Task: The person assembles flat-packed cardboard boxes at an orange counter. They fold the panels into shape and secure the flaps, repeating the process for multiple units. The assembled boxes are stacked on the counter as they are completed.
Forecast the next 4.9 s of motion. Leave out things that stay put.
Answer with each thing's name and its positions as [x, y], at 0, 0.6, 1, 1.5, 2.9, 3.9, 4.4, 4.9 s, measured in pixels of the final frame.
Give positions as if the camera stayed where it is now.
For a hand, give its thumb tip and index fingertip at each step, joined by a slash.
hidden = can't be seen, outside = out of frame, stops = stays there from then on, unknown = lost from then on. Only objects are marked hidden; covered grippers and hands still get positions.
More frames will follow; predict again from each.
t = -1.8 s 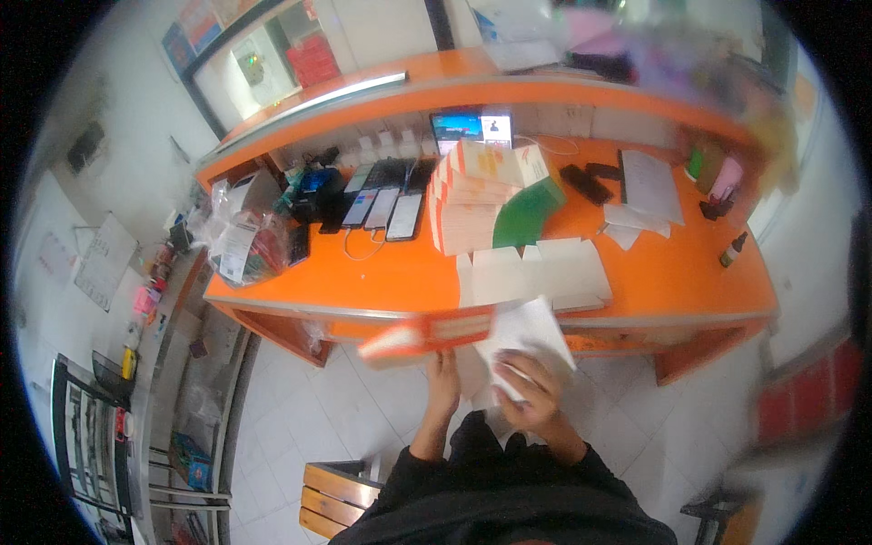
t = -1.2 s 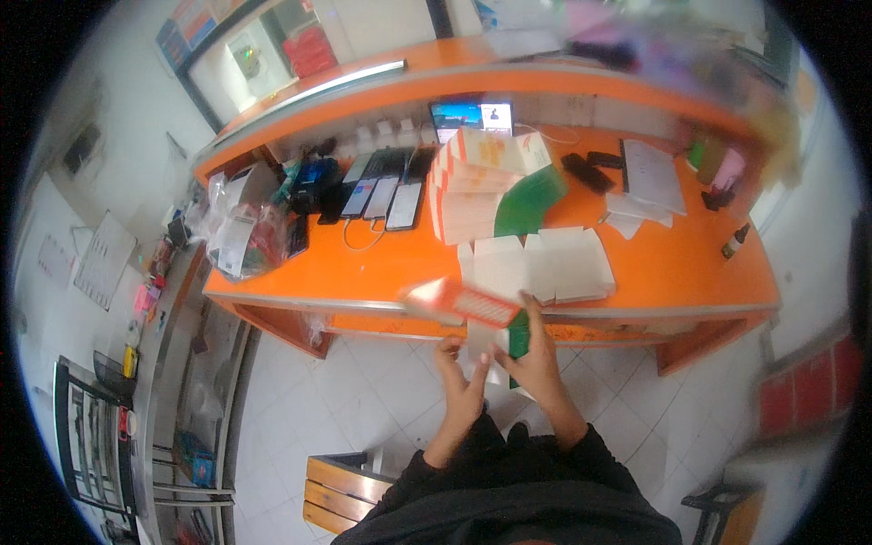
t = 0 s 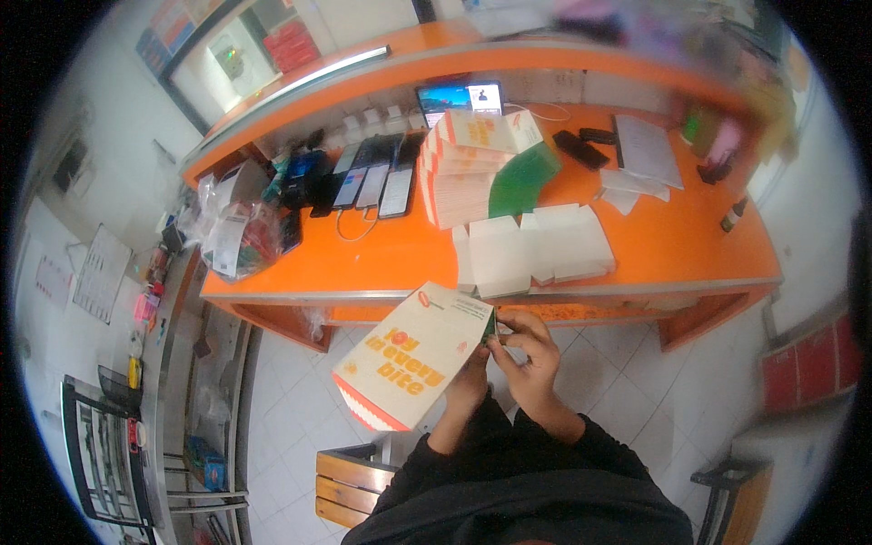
printed cardboard food box: [420, 354] [457, 309] [493, 314] [535, 320] [486, 280] [462, 282] [476, 273] [480, 261]
left hand: [482, 348]/[473, 335] [420, 329]/[436, 307] [481, 356]/[489, 343] [508, 342]/[504, 319] [448, 239]/[444, 225] [475, 269]/[476, 271] [474, 273]/[477, 269] [462, 278]/[466, 263]
right hand: [492, 346]/[494, 337] [497, 350]/[531, 304] [528, 324]/[535, 304] [538, 328]/[541, 302] [513, 286]/[546, 221] [491, 271]/[494, 253] [491, 283]/[494, 265] [495, 317]/[482, 291]

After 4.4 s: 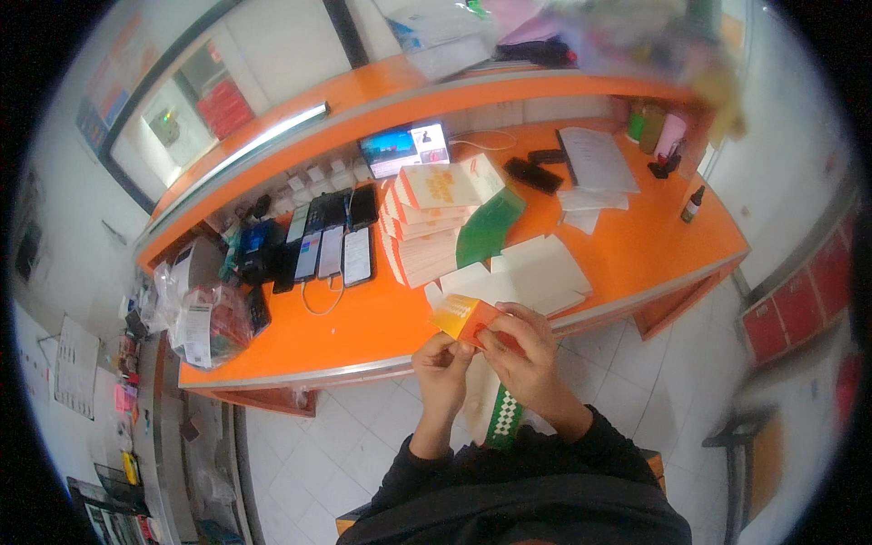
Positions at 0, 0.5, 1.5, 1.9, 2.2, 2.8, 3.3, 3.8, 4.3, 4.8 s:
printed cardboard food box: [480, 357] [480, 341] [503, 283] [471, 168] [426, 223] [438, 234] [446, 219] [444, 184] stops
printed cardboard food box: [515, 281] [515, 281] [515, 281] [515, 281] [515, 281] [515, 281] [503, 288] [476, 274] [507, 287] [496, 331]
left hand: [467, 341]/[468, 336] [456, 348]/[455, 332] [466, 285]/[453, 249] [433, 170]/[412, 155] [386, 237]/[369, 223] [429, 244]/[408, 230] [425, 230]/[415, 212] [421, 236]/[407, 216] [496, 307]/[485, 297] [513, 333]/[498, 288]
right hand: [487, 349]/[487, 333] [494, 376]/[479, 358] [544, 303]/[579, 254] [503, 174]/[519, 146] [438, 208]/[448, 183] [431, 215]/[444, 192] [494, 353]/[480, 333] [513, 285]/[511, 287] [514, 320]/[516, 298] [502, 352]/[548, 302]

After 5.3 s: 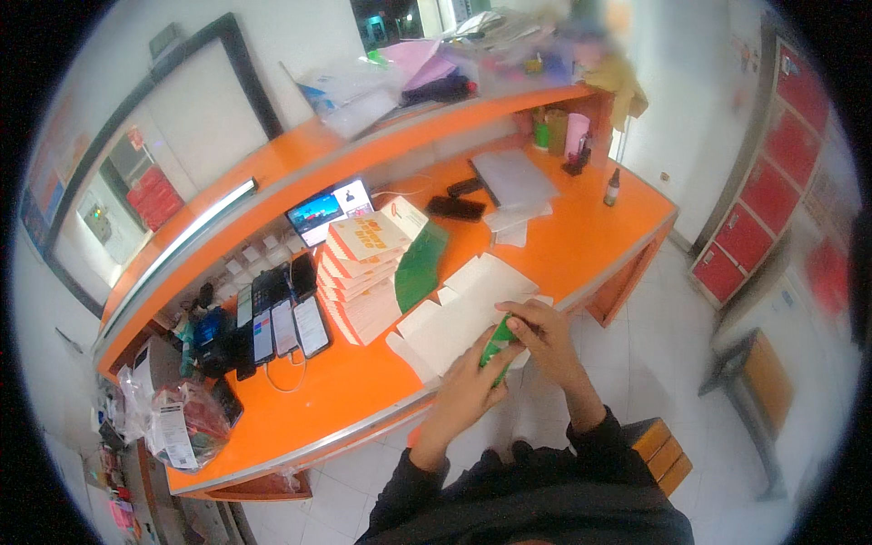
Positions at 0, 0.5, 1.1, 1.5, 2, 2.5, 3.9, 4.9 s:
printed cardboard food box: [504, 347] [544, 333] [529, 333] [501, 353] [448, 356] [446, 343] [469, 348] [542, 281]
left hand: [500, 377]/[511, 344] [501, 351]/[495, 341] [509, 361]/[500, 345] [443, 350]/[434, 338] [402, 356]/[393, 350] [435, 350]/[400, 329] [432, 362]/[415, 351] [469, 366]/[459, 347]
right hand: [512, 324]/[507, 306] [512, 342]/[519, 325] [506, 342]/[514, 330] [483, 388]/[479, 334] [487, 375]/[507, 317] [472, 356]/[446, 328] [483, 350]/[481, 322] [509, 336]/[515, 316]

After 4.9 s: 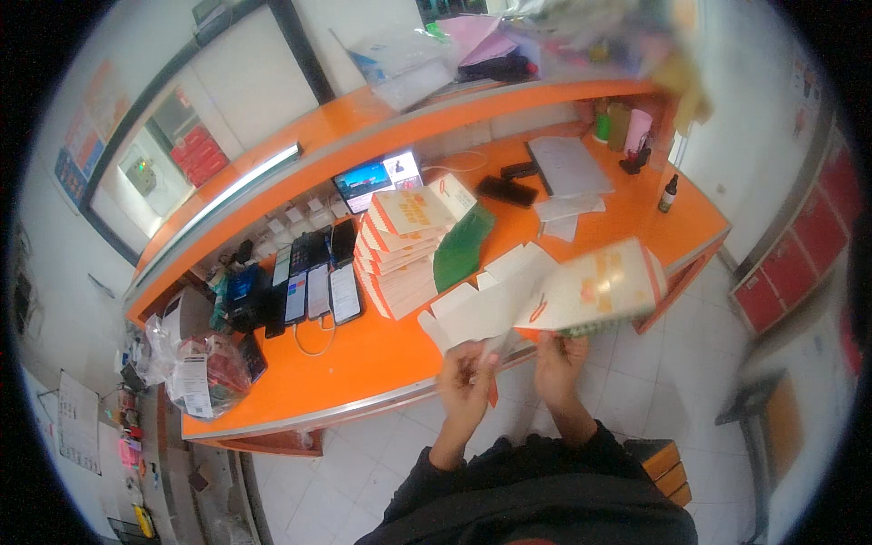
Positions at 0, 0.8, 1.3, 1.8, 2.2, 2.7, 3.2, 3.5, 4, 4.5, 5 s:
printed cardboard food box: [572, 302] [573, 370] [561, 328] [490, 354] [424, 353] [419, 376] [428, 351] [463, 336] [506, 322] [515, 385] [530, 351]
left hand: [494, 360]/[488, 340] [493, 365]/[493, 357] [515, 374]/[496, 350] [478, 357]/[470, 343] [471, 349]/[453, 337] [468, 365]/[454, 344] [444, 366]/[446, 347] [418, 361]/[426, 339] [499, 368]/[497, 356] [500, 378]/[495, 362] [523, 394]/[513, 376]
right hand: [540, 336]/[549, 316] [512, 373]/[518, 346] [502, 380]/[502, 353] [490, 371]/[519, 306] [488, 369]/[470, 331] [484, 362]/[487, 350] [476, 395]/[465, 358] [500, 378]/[519, 324] [537, 363]/[534, 336] [517, 371]/[516, 341] [520, 362]/[516, 336]

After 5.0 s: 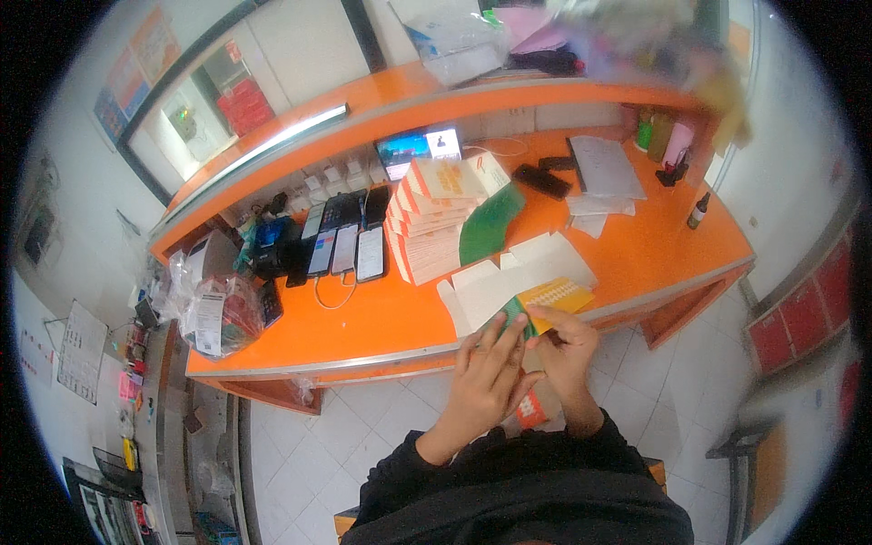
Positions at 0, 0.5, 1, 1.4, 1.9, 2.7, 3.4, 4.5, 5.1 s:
printed cardboard food box: [538, 327] [494, 369] [479, 373] [481, 372] [474, 315] [502, 331] [515, 170] [441, 229] [448, 200]
printed cardboard food box: [511, 277] [511, 277] [511, 277] [511, 277] [511, 277] [511, 277] [511, 277] [511, 277] [502, 260]
left hand: [525, 369]/[518, 349] [436, 320]/[440, 304] [453, 322]/[449, 314] [475, 350]/[476, 338] [454, 351]/[472, 335] [444, 348]/[441, 326] [478, 155]/[463, 127] [429, 240]/[416, 223] [430, 221]/[425, 206]
right hand: [527, 336]/[527, 310] [510, 347]/[547, 280] [498, 343]/[480, 316] [491, 345]/[495, 333] [476, 372]/[468, 341] [529, 339]/[566, 270] [540, 188]/[558, 157] [444, 241]/[449, 195] [513, 334]/[502, 326]

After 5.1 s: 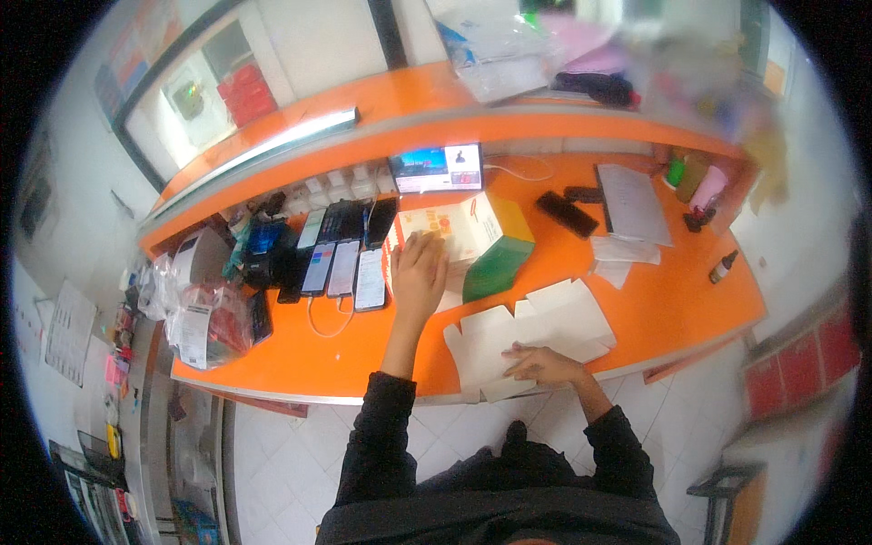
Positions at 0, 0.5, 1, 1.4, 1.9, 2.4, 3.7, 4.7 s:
printed cardboard food box: [466, 238] [474, 219] stops
printed cardboard food box: [527, 338] [520, 319] [531, 384] [508, 426] [497, 467] [534, 484] outside [483, 482]
left hand: [443, 259]/[439, 240] [486, 333]/[451, 307] [501, 355]/[471, 323] [515, 399]/[505, 364] [493, 430]/[483, 410] [528, 459]/[530, 447] [492, 491]/[485, 480] [433, 462]/[402, 445]
right hand: [517, 383]/[507, 373] [543, 332]/[538, 334] [567, 364]/[605, 322] [521, 395]/[564, 351] [502, 427]/[505, 410] [538, 437]/[545, 424] [512, 489]/[519, 478] [510, 434]/[524, 397]

